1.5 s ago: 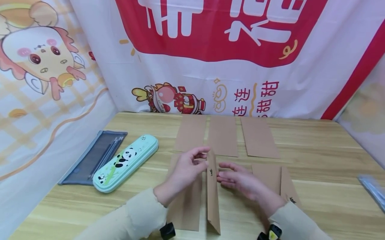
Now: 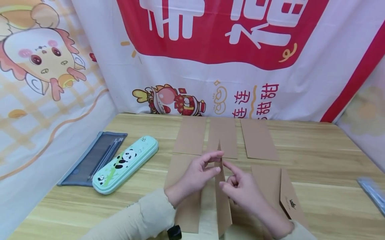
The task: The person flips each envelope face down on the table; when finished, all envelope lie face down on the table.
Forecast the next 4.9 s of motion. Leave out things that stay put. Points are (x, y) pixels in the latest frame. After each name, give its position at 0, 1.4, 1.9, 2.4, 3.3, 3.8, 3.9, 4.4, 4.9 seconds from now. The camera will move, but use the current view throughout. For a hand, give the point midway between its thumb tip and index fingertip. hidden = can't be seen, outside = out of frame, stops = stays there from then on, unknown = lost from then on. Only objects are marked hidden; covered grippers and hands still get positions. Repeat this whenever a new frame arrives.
brown kraft envelope: (278, 201) (278, 201) (278, 201) (278, 201) (278, 201) (278, 201) (278, 201) (276, 203) (264, 200)
left hand: (220, 160) (203, 175) (203, 185) (202, 184) (240, 175) (249, 183) (251, 183) (252, 181) (241, 174)
right hand: (218, 172) (239, 179) (237, 187) (237, 187) (297, 173) (296, 182) (296, 182) (294, 182) (272, 178)

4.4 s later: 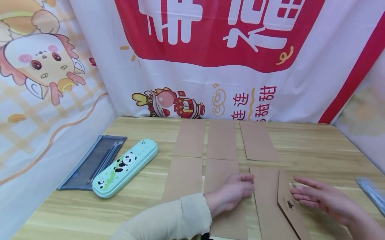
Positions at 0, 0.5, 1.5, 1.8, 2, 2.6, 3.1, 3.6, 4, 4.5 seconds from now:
brown kraft envelope: (276, 204) (264, 201) (265, 195) (269, 197) (269, 196) (268, 196) (275, 191) (280, 180) (278, 181) (280, 190)
left hand: (252, 182) (241, 176) (256, 167) (262, 167) (260, 166) (255, 168) (257, 168) (246, 166) (247, 169) (252, 174)
right hand: (294, 183) (272, 179) (260, 178) (263, 175) (268, 168) (258, 175) (272, 169) (291, 166) (291, 167) (290, 179)

